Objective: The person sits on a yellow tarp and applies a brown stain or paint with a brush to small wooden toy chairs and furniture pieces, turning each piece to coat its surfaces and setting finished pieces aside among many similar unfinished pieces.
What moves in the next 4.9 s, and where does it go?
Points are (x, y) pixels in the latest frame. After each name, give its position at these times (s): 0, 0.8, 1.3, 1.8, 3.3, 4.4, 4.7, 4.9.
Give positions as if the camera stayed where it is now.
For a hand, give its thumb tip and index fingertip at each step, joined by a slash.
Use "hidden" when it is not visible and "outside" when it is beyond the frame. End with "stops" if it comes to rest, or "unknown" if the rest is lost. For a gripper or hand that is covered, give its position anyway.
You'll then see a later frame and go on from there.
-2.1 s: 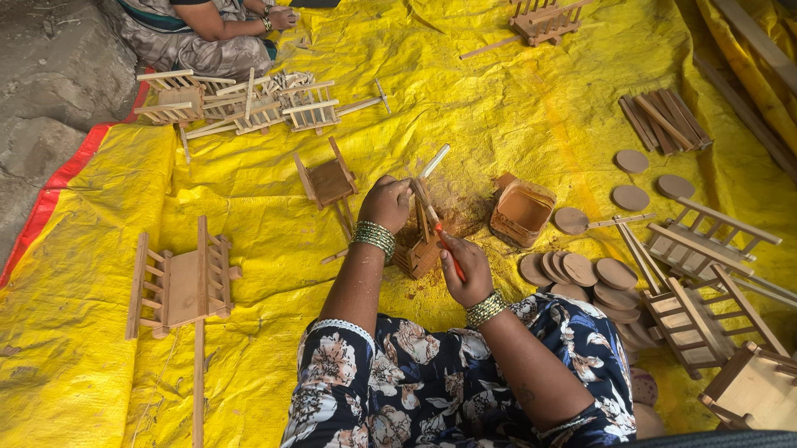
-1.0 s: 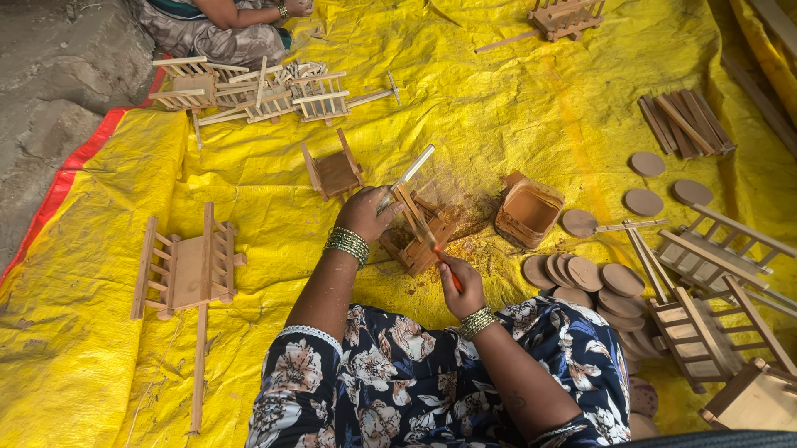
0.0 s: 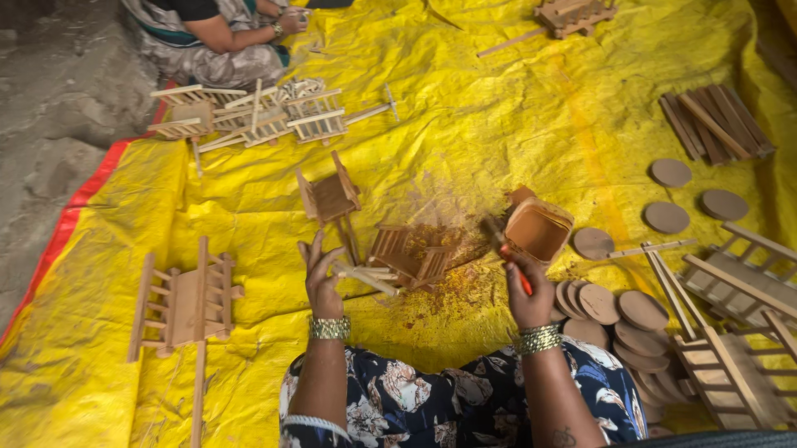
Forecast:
small wooden toy cart: (403, 260) (418, 262) (412, 246) (406, 234) (400, 228) (422, 229) stops
orange-handled paintbrush: (509, 255) (588, 249) (606, 251) (612, 250) (564, 256) (466, 283) (469, 283) (468, 290)
left hand: (337, 263)/(344, 246) (381, 294)/(370, 269) (362, 257)/(354, 246) (366, 246)/(353, 237) (373, 258)/(362, 263) (406, 286)/(401, 274) (409, 289)/(405, 277) (411, 291)/(406, 279)
right hand: (509, 266)/(511, 255) (614, 240)/(603, 237) (649, 266)/(614, 260) (658, 270)/(622, 252) (593, 249)/(571, 241) (499, 272)/(486, 274) (499, 274)/(485, 278) (498, 279)/(484, 282)

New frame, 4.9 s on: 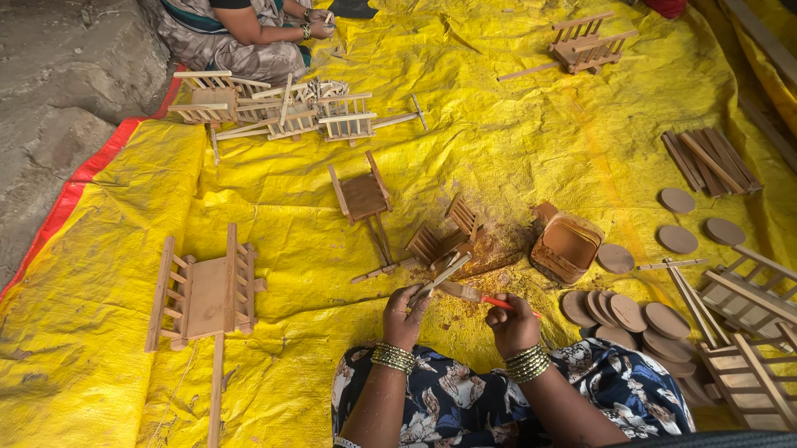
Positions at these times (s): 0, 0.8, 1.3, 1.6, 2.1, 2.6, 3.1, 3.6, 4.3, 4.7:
small wooden toy cart: (446, 239) (443, 239) (441, 238) (441, 238) (439, 235) (439, 235) (439, 228) (436, 226) (436, 229) (436, 234)
orange-handled paintbrush: (483, 299) (495, 272) (472, 291) (490, 268) (485, 269) (465, 285) (457, 287) (466, 273) (477, 270) (472, 264)
left hand: (428, 297)/(421, 285) (421, 294)/(416, 283) (418, 292)/(413, 281) (418, 291)/(414, 279) (415, 287)/(411, 276) (415, 282)/(411, 272) (413, 274)/(409, 265) (407, 270)/(408, 261) (412, 282)/(410, 271) (406, 289)/(401, 278)
right hand: (512, 289)/(500, 292) (509, 258)/(492, 262) (501, 274)/(481, 280) (511, 257)/(491, 259) (501, 255)/(483, 257) (487, 276)/(468, 278) (485, 274)/(465, 281) (489, 261)/(472, 266) (490, 256)/(473, 258) (480, 250)/(469, 254)

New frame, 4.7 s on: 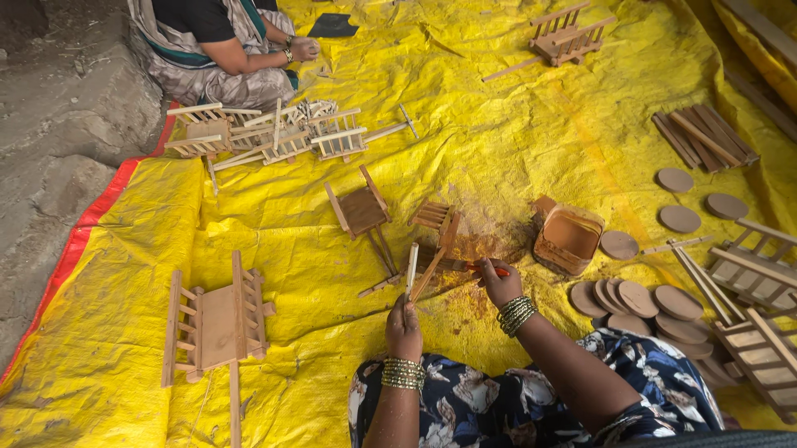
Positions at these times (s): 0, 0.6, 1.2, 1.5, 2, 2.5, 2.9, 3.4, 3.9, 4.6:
small wooden toy cart: (435, 240) (435, 240) (433, 241) (437, 238) (434, 238) (434, 237) (439, 242) (446, 264) (466, 256) (482, 260)
orange-handled paintbrush: (473, 266) (471, 264) (461, 287) (472, 273) (464, 284) (473, 269) (489, 280) (510, 283) (500, 306) (495, 303)
left hand: (410, 298)/(405, 288) (408, 300)/(407, 305) (402, 298)/(406, 305) (406, 295)/(409, 301) (404, 290)/(407, 296) (413, 291)/(410, 300) (427, 295)/(412, 300) (401, 281)/(352, 282) (431, 288)/(406, 262) (454, 302)/(435, 270)
right hand: (479, 252)/(470, 257) (477, 243)/(464, 253) (485, 268)/(469, 278) (490, 261)/(472, 269) (487, 268)/(470, 277) (484, 257)/(469, 262) (510, 271)/(491, 272) (523, 275)/(509, 270) (503, 316)/(499, 301) (490, 304)/(486, 290)

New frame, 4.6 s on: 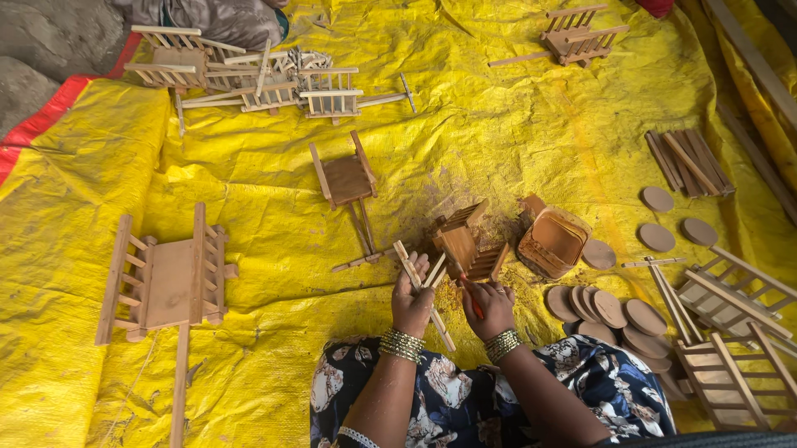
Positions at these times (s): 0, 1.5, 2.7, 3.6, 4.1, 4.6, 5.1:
orange-handled paintbrush: (470, 294) (469, 291) (458, 301) (445, 301) (456, 293) (449, 314) (462, 297)
left hand: (429, 288)/(413, 252) (422, 288)/(408, 256) (402, 274)/(392, 258) (394, 274)/(389, 256) (391, 275)/(387, 259) (387, 276)/(382, 259) (384, 273)/(380, 258)
right hand: (464, 294)/(462, 280) (465, 291)/(462, 277) (466, 303)/(459, 302) (453, 313)/(443, 302) (475, 283)/(462, 291) (461, 313)/(448, 311) (478, 296)/(464, 295)

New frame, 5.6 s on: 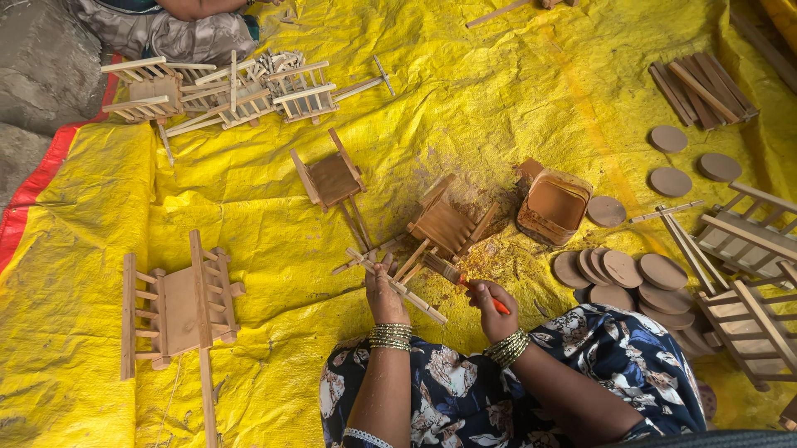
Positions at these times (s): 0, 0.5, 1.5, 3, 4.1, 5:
orange-handled paintbrush: (464, 281) (469, 277) (466, 277) (461, 270) (462, 280) (462, 298)
left hand: (377, 264)/(372, 251) (390, 269)/(372, 253) (402, 276)/(381, 255) (394, 263)/(382, 249) (405, 254)/(389, 242) (381, 268)/(379, 253)
right hand: (477, 286)/(467, 284) (471, 285)/(469, 274) (469, 279)/(465, 274) (458, 274)/(454, 265) (478, 277)/(465, 276) (484, 290)/(473, 296)

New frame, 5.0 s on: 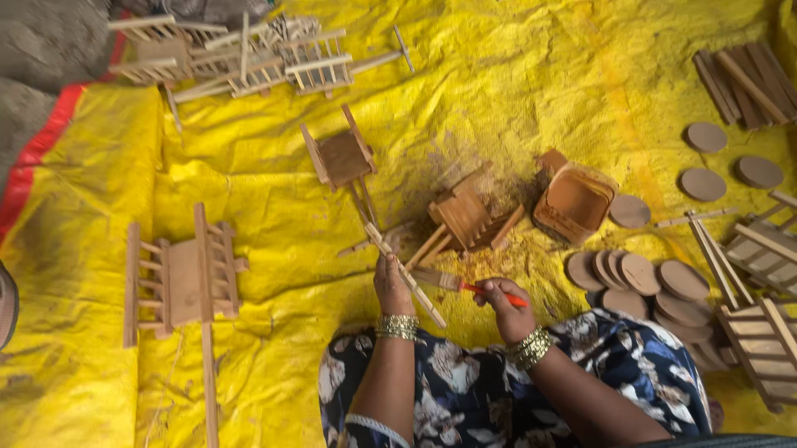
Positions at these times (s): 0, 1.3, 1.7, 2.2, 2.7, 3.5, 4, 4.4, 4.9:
small wooden toy cart: (466, 220) (452, 224) (449, 223) (447, 222) (448, 222) (449, 223) (451, 222) (444, 225) (443, 216)
orange-handled paintbrush: (470, 286) (454, 294) (451, 294) (443, 297) (519, 260) (510, 257) (573, 218) (583, 229) (599, 229)
left hand: (389, 250)/(388, 234) (366, 260)/(373, 244) (362, 260)/(371, 243) (375, 260)/(371, 245) (398, 266)/(403, 260) (406, 272)/(408, 273) (426, 285)/(422, 277) (385, 282)/(384, 275) (384, 264)/(383, 255)
right hand: (493, 281)/(481, 285) (473, 306)/(464, 303) (469, 304)/(460, 303) (459, 309)/(452, 307) (533, 260)/(525, 264) (525, 241)/(509, 248) (578, 217)/(573, 219) (581, 213)/(582, 219) (647, 221)/(620, 226)

